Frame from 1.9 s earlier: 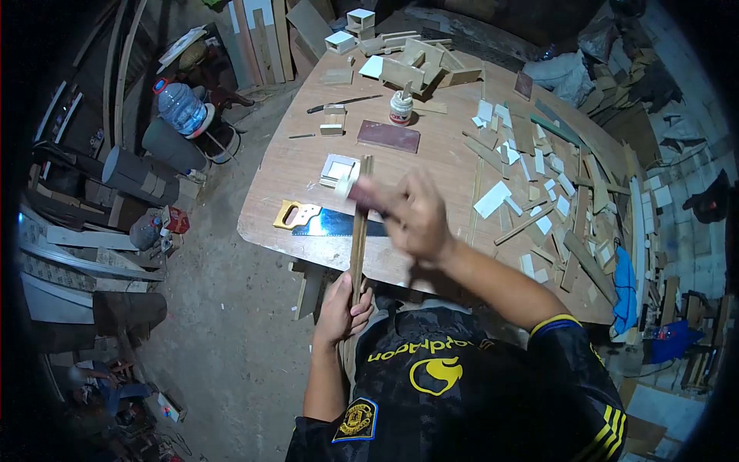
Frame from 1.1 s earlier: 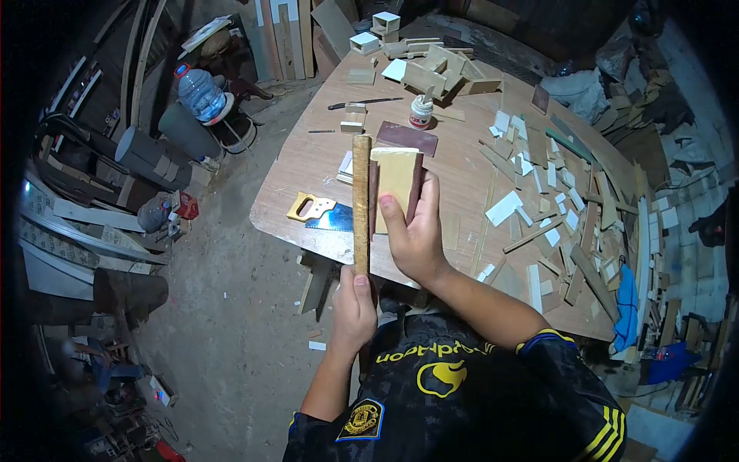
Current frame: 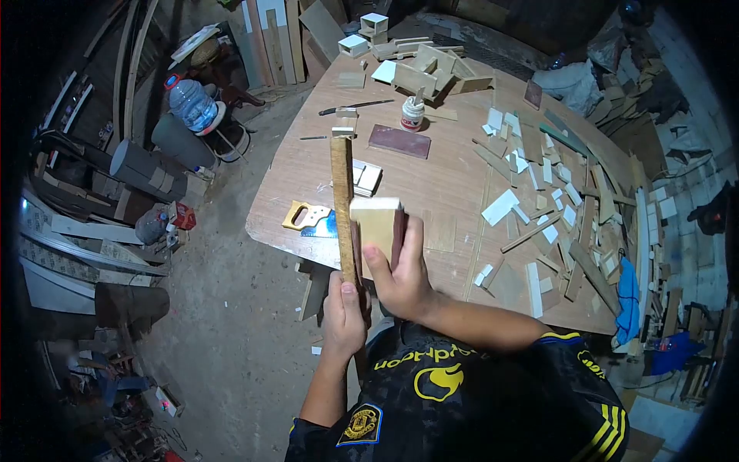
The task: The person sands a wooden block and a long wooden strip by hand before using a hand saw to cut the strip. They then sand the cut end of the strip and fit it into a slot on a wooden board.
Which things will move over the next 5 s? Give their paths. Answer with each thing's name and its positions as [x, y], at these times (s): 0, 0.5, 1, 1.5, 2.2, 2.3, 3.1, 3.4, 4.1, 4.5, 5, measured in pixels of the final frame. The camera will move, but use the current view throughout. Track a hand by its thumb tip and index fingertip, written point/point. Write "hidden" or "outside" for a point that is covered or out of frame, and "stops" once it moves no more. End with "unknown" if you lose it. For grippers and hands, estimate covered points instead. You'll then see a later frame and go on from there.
long wooden strip: [348, 256] [331, 278] [299, 285] [307, 254] [304, 258] [304, 253] [429, 253] [461, 255] [530, 303] [529, 314] [517, 318]
sandpaper-wrapped wooden block: [376, 236] [413, 202] [653, 255] [490, 257] [485, 270] [482, 270] [501, 290] [502, 375] [535, 392] [528, 396] [519, 398]
left hand: [345, 280]/[355, 286] [319, 287]/[343, 294] [298, 291]/[313, 298] [326, 255]/[326, 266] [340, 271]/[335, 281] [352, 277]/[343, 284] [455, 304]/[460, 292] [498, 308]/[491, 284] [550, 347]/[546, 332] [548, 354]/[544, 340] [538, 353]/[532, 348]
right hand: [370, 246]/[385, 213] [408, 206]/[417, 183] [639, 278]/[623, 236] [514, 246]/[474, 235] [507, 256]/[467, 247] [502, 258]/[462, 250] [522, 288]/[486, 251] [516, 365]/[524, 358] [545, 386]/[553, 380] [536, 392]/[547, 386] [529, 395]/[537, 389]

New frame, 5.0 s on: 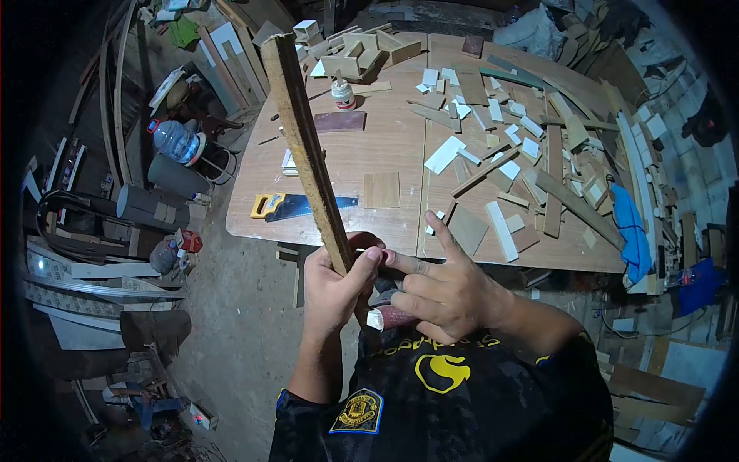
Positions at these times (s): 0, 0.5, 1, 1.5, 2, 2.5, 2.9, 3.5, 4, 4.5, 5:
long wooden strip: [323, 206] [323, 197] [339, 201] [341, 202] [303, 218] [329, 231] [319, 210] [279, 189] [280, 201] [298, 195] [265, 220]
sandpaper-wrapped wooden block: [393, 316] [394, 311] [389, 303] [391, 305] [392, 303] [339, 255] [327, 188] [307, 130] [390, 229] [396, 223] [344, 207]
left hand: [376, 247]/[380, 248] [369, 246]/[381, 244] [384, 243]/[381, 242] [373, 243]/[379, 240] [331, 228]/[343, 233] [314, 236]/[339, 233] [308, 224]/[326, 218] [272, 192]/[288, 191] [276, 199]/[285, 205] [295, 199]/[297, 205] [263, 223]/[269, 231]
right hand: [418, 318]/[409, 303] [417, 310]/[412, 298] [408, 300]/[412, 292] [402, 308]/[414, 296] [411, 307]/[411, 290] [365, 255]/[347, 237] [343, 201]/[325, 171] [308, 138]/[310, 120] [384, 234]/[393, 229] [397, 229]/[402, 220] [348, 211]/[344, 206]

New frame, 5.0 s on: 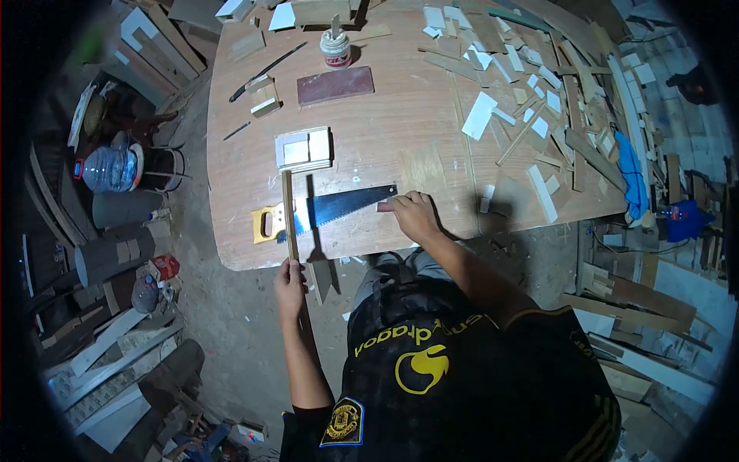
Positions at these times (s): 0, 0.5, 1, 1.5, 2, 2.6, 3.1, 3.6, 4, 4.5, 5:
long wooden strip: [293, 254] [276, 287] [276, 298] [305, 321] [354, 354] [274, 237] [253, 227] [220, 253] [250, 324] [383, 416] [394, 419]
sandpaper-wrapped wooden block: [390, 206] [367, 225] [353, 253] [394, 226] [403, 225] [415, 218] [423, 174] [376, 133] [379, 133] [382, 183] [350, 248]
hand saw with yellow handle: [316, 211] [316, 211] [316, 211] [316, 211] [316, 211] [322, 208] [313, 209] [280, 212] stops
left hand: [294, 260]/[303, 265] [275, 289]/[285, 294] [278, 301]/[286, 302] [306, 322]/[314, 321] [353, 350]/[361, 353] [291, 227]/[280, 243] [266, 214]/[251, 229] [224, 236]/[220, 254] [237, 307]/[250, 313] [357, 413]/[374, 412] [378, 409]/[393, 412]
right hand: [398, 210]/[390, 204] [379, 226]/[365, 222] [362, 251]/[349, 250] [402, 225]/[391, 226] [408, 227]/[397, 229] [425, 221]/[416, 209] [426, 176]/[426, 163] [386, 136]/[375, 131] [387, 135]/[381, 128] [390, 187]/[382, 185] [358, 246]/[351, 249]

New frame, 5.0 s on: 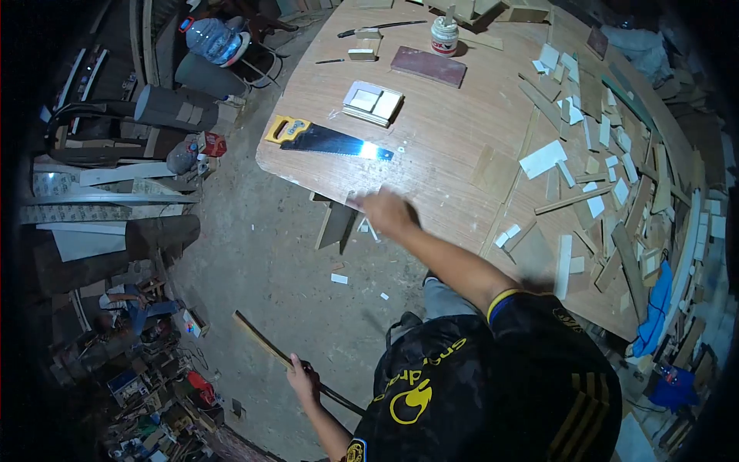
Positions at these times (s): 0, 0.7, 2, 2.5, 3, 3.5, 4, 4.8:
long wooden strip: [298, 372] [318, 292] [453, 184] [477, 187] [481, 197] [483, 236] [468, 228] [463, 213]
sandpaper-wrapped wooden block: [360, 201] [421, 208] [528, 206] [535, 202] stops
left hand: [290, 353]/[302, 365] [319, 288]/[329, 290] [468, 169]/[455, 169] [480, 169]/[473, 173] [490, 166]/[484, 176] [487, 226]/[481, 234] [465, 160]/[465, 162] [486, 145]/[484, 145]
right hand: [368, 204]/[362, 203] [420, 214]/[426, 204] [531, 203]/[541, 204] [472, 233]/[486, 219] [471, 259]/[483, 247] [461, 295]/[476, 288] [445, 272]/[456, 269] [439, 252]/[447, 250]

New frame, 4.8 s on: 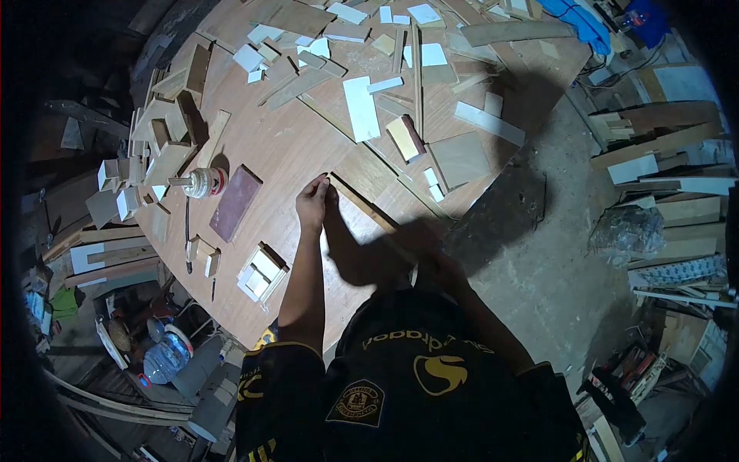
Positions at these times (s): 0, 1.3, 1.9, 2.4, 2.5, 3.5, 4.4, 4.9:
long wooden strip: [393, 229] [385, 231] [382, 229] [382, 227] [382, 227] [383, 228] [385, 227] [434, 247]
left hand: [326, 180]/[327, 178] [325, 177]/[329, 175] [325, 177]/[329, 175] [325, 177]/[330, 176] [325, 177]/[330, 176] [328, 176]/[329, 177] [326, 177]/[328, 177] [351, 243]/[350, 227]
right hand: [424, 265]/[425, 253] [374, 228]/[374, 209] [373, 222]/[373, 206] [373, 219]/[372, 206] [374, 219]/[372, 206] [373, 221]/[374, 207] [371, 219]/[373, 205] [391, 242]/[386, 225]

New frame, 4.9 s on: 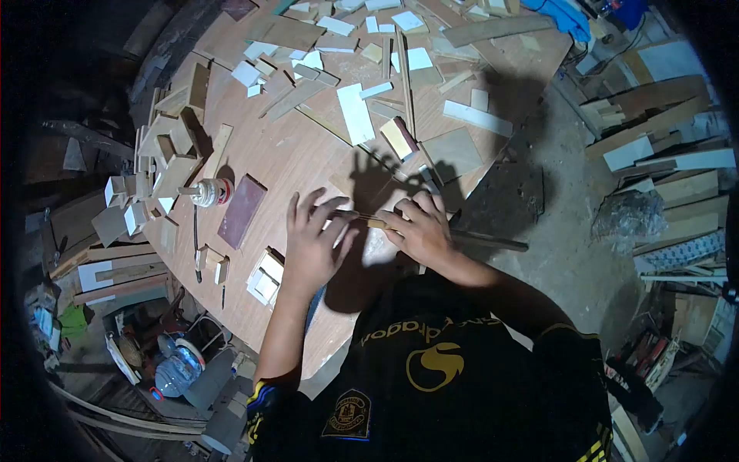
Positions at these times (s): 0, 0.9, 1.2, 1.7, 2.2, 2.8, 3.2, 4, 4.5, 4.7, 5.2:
long wooden strip: [430, 232] [537, 312] [557, 335] [522, 370] [400, 395] [332, 429] [309, 431] [278, 396] [304, 438] [321, 445] outside
left hand: [352, 231]/[350, 216] [446, 352]/[438, 340] [488, 374]/[481, 367] [472, 408]/[461, 405] [399, 430]/[389, 430] [354, 453]/[347, 454] [355, 457]/[352, 459] [293, 425]/[288, 421] [316, 452]/[309, 450] [333, 461]/[328, 460] outside
right hand: [390, 232]/[384, 216] [470, 343]/[464, 339] [505, 366]/[502, 365] [484, 401]/[478, 405] [434, 424]/[418, 431] [399, 399]/[386, 395] [356, 379]/[348, 374] [302, 429]/[295, 415] [313, 447]/[313, 438] [333, 457]/[331, 450] outside

